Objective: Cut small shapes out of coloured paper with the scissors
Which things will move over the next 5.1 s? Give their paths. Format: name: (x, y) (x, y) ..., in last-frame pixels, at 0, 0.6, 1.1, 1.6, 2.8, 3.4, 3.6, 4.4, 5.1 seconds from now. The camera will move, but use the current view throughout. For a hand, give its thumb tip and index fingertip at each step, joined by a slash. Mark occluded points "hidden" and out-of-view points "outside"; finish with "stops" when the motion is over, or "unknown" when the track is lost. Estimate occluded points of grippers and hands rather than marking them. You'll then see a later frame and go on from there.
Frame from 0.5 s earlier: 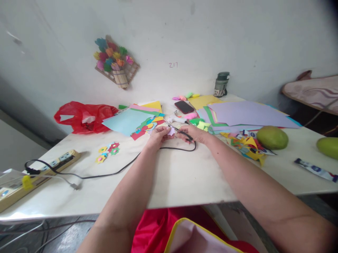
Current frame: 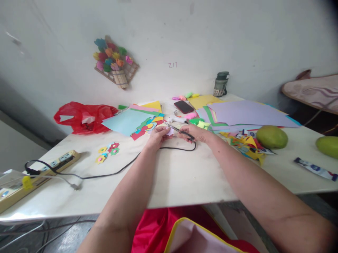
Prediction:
black-handled scissors: (178, 131) (177, 129) (179, 123) (182, 120) (179, 130) stops
right hand: (177, 136)/(180, 136) (172, 134)/(180, 136) (172, 133)/(178, 129) (172, 129)/(179, 123) (176, 134)/(184, 138) (175, 134)/(183, 137) stops

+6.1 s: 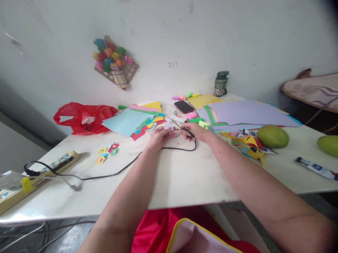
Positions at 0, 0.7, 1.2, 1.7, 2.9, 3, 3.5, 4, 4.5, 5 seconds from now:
right hand: (175, 134)/(181, 134) (173, 131)/(178, 124) (174, 133)/(179, 130) (174, 134)/(181, 137) (172, 136)/(181, 137) (172, 136)/(180, 137) (173, 137)/(178, 136) (174, 137)/(177, 136) (174, 137)/(176, 136) (173, 135)/(181, 137)

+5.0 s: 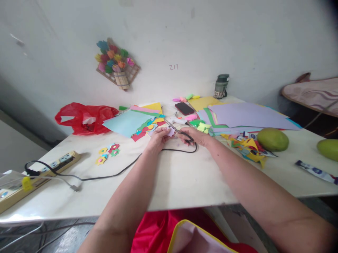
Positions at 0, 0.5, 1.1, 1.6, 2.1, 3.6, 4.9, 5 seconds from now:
black-handled scissors: (177, 131) (178, 131) (182, 121) (182, 122) (181, 130) stops
right hand: (173, 136)/(181, 139) (174, 137)/(180, 138) (174, 133)/(180, 126) (175, 132)/(179, 127) (178, 135)/(185, 136) (179, 140)/(183, 139) stops

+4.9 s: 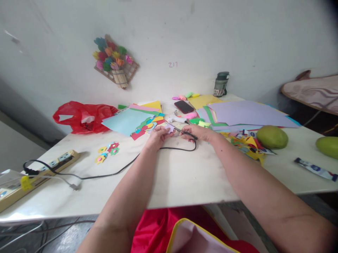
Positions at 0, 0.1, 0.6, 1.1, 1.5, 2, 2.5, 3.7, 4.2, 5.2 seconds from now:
black-handled scissors: (181, 131) (181, 131) (180, 131) (180, 131) (180, 131) (180, 129) (183, 119) (179, 121) (183, 120) (183, 129)
left hand: (170, 128)/(164, 131) (170, 128)/(164, 131) (170, 128)/(165, 131) (172, 129)/(166, 131) (172, 129)/(166, 132) (173, 130)/(168, 132) stops
right hand: (179, 138)/(180, 137) (178, 138)/(180, 137) (178, 137)/(181, 136) (178, 137)/(181, 135) (178, 136)/(181, 134) (177, 137)/(181, 134) (176, 129)/(181, 125) (175, 135)/(176, 124) (176, 131)/(180, 125) (180, 135)/(188, 137)

